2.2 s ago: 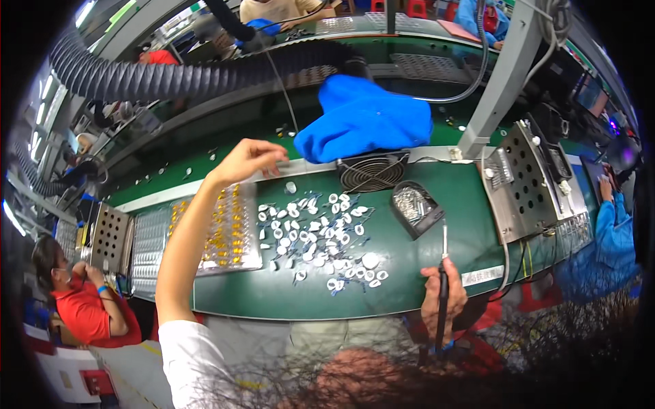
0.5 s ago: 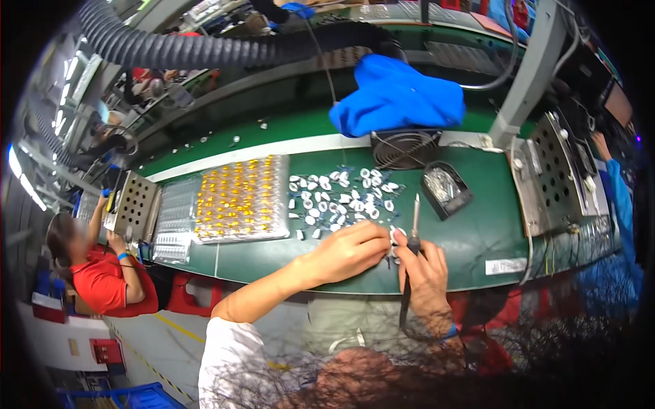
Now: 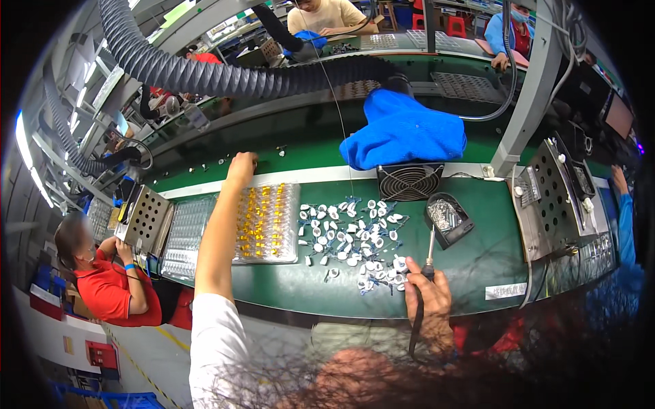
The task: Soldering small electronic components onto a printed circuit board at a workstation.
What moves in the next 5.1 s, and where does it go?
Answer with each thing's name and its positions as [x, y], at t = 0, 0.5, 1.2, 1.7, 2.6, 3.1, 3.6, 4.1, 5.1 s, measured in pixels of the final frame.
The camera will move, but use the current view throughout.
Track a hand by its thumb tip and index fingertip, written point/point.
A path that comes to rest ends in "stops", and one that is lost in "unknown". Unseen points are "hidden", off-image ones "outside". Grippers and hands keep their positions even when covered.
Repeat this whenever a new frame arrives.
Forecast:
soldering iron: [426, 278] [435, 280] [445, 302] [434, 323] [425, 318] [425, 318] [458, 283] [435, 315] [433, 315]
left hand: [259, 166]/[260, 160] [292, 177]/[295, 169] [370, 233]/[374, 225] [393, 256]/[398, 252] [395, 261]/[401, 256] [394, 262]/[400, 257] [396, 266]/[402, 256] [396, 264]/[406, 251] [396, 264]/[408, 249]
right hand: [408, 285]/[411, 276] [413, 283]/[418, 274] [425, 310]/[443, 280] [417, 321]/[438, 307] [411, 316]/[427, 302] [412, 316]/[429, 301] [449, 277]/[462, 255] [419, 314]/[437, 298] [417, 317]/[432, 300]

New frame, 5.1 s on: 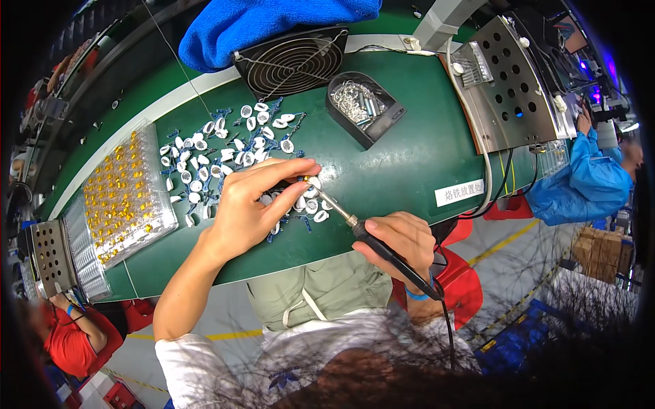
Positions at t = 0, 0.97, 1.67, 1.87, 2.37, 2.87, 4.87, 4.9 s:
soldering iron: [372, 240] [371, 241] [370, 241] [370, 242] [373, 240] [401, 187] [359, 199] [358, 197]
white cap with blue circuit strip: [312, 184] [312, 184] [312, 184] [312, 184] [306, 186] [174, 111] [125, 100] [125, 100]
right hand: [351, 245]/[366, 224] [352, 246]/[366, 223] [351, 244]/[364, 224] [352, 246]/[364, 226] [353, 244]/[367, 220] [381, 184]/[394, 155] [327, 208]/[333, 197] [327, 208]/[333, 197]

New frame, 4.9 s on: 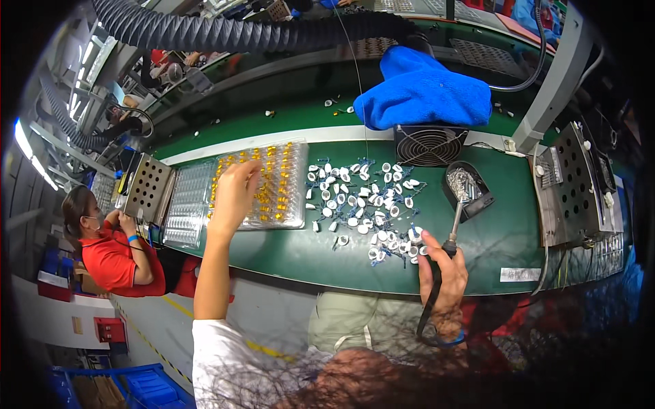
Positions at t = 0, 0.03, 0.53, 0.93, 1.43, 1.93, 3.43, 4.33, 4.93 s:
soldering iron: [446, 256] [446, 255] [444, 260] [461, 283] [448, 294] [438, 292] [449, 294] [439, 292] [439, 292]
small gold component: [258, 167] [257, 165] [287, 169] [407, 202] [411, 221] [413, 226] stops
left hand: [256, 172]/[260, 163] [256, 173]/[259, 163] [283, 175]/[282, 161] [396, 202]/[405, 194] [407, 224]/[417, 212] [410, 230]/[421, 217] [406, 233]/[420, 218] stops
right hand: [421, 258]/[430, 247] [421, 257]/[430, 247] [419, 259]/[429, 248] [442, 282]/[460, 258] [427, 294]/[451, 275] [418, 290]/[439, 273] [429, 292]/[450, 275] [421, 291]/[441, 274] [419, 291]/[441, 273]

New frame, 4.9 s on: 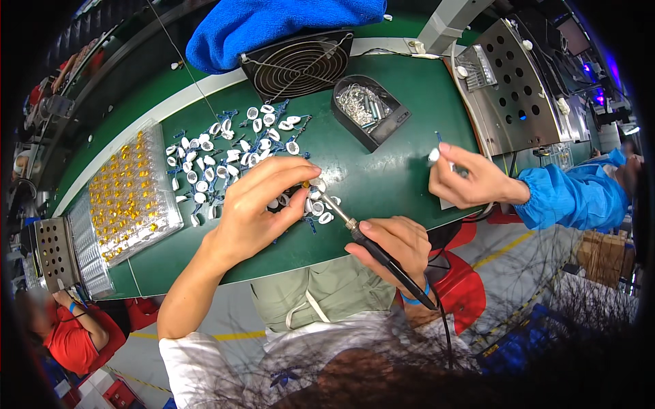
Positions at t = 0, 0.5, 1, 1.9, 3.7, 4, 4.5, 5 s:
soldering iron: [369, 245] [369, 246] [369, 246] [458, 188] [374, 186] [384, 197] [395, 243] [356, 234]
white cap with blue circuit strip: [316, 186] [316, 186] [316, 186] [277, 178] hidden hidden hidden hidden
small gold component: [305, 184] [306, 185] [305, 187] [280, 173] hidden hidden hidden hidden
left hand: [301, 191]/[314, 170] [300, 192]/[316, 172] [298, 192]/[313, 173] [277, 181]/[285, 164] [119, 104]/[116, 102] [121, 93]/[119, 85] [158, 74]/[154, 67] [177, 191]/[171, 183]
right hand: [345, 249]/[363, 226] [346, 250]/[362, 226] [347, 250]/[364, 227] [443, 178]/[457, 153] [346, 194]/[365, 162] [354, 201]/[387, 178] [372, 254]/[403, 239] [351, 245]/[335, 237]

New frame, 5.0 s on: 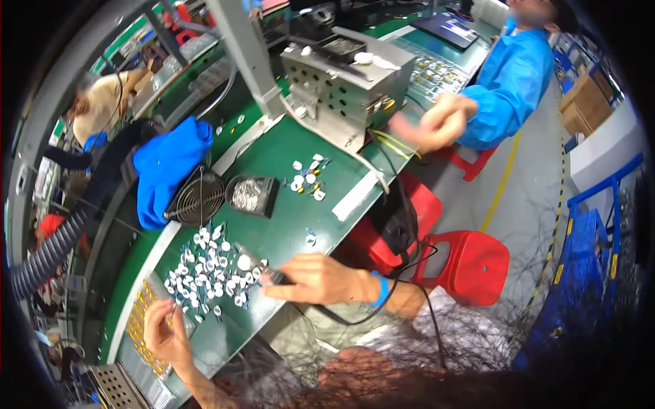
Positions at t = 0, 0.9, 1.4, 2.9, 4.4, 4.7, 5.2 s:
soldering iron: [281, 279] [277, 257] [274, 272] [309, 269] [303, 288] stops
left hand: [176, 309]/[169, 305] [238, 282]/[232, 277] [252, 288]/[246, 278] [228, 272]/[228, 261] [242, 272]/[242, 265] [242, 271]/[241, 262] [244, 274]/[239, 257]
right hand: [290, 288]/[262, 288] [269, 267]/[251, 258] [280, 280]/[251, 276] [296, 284]/[286, 255] [295, 294]/[285, 276] [297, 292]/[289, 271] [296, 293]/[285, 276]

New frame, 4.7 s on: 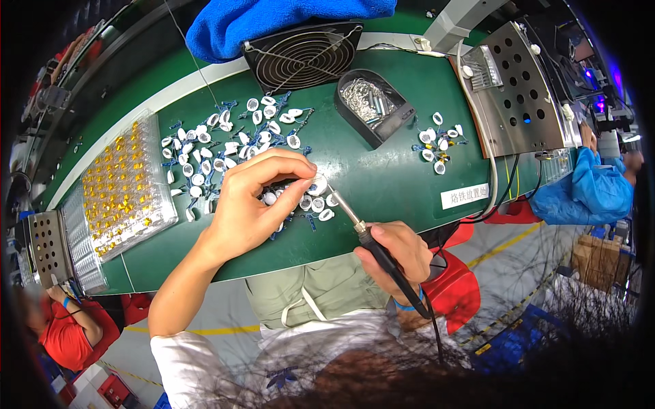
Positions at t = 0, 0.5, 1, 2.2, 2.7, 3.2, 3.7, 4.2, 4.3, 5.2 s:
soldering iron: [376, 251] [367, 250] [365, 249] [394, 233] [399, 197] [401, 202] [417, 229] [471, 261] [472, 258] [343, 212]
white cap with blue circuit strip: [316, 185] [316, 185] [316, 185] [309, 181] [167, 116] hidden hidden hidden hidden hidden
white cap with gold component: hidden hidden hidden hidden hidden hidden hidden [427, 134] [426, 137] [314, 179]
left hand: [303, 184]/[310, 172] [301, 188]/[311, 164] [299, 189]/[311, 166] [294, 188]/[305, 170] [169, 126]/[170, 114] [99, 121]/[100, 109] [304, 178]/[320, 163] [416, 139]/[429, 135] [416, 139]/[428, 136] [295, 180]/[298, 167]
right hand: [352, 250]/[373, 229] [347, 247]/[361, 229] [345, 250]/[360, 228] [371, 240]/[389, 209] [374, 195]/[385, 163] [378, 208]/[393, 183] [385, 223]/[399, 219] [451, 249]/[467, 246] [451, 248]/[466, 245] [325, 216]/[323, 209]

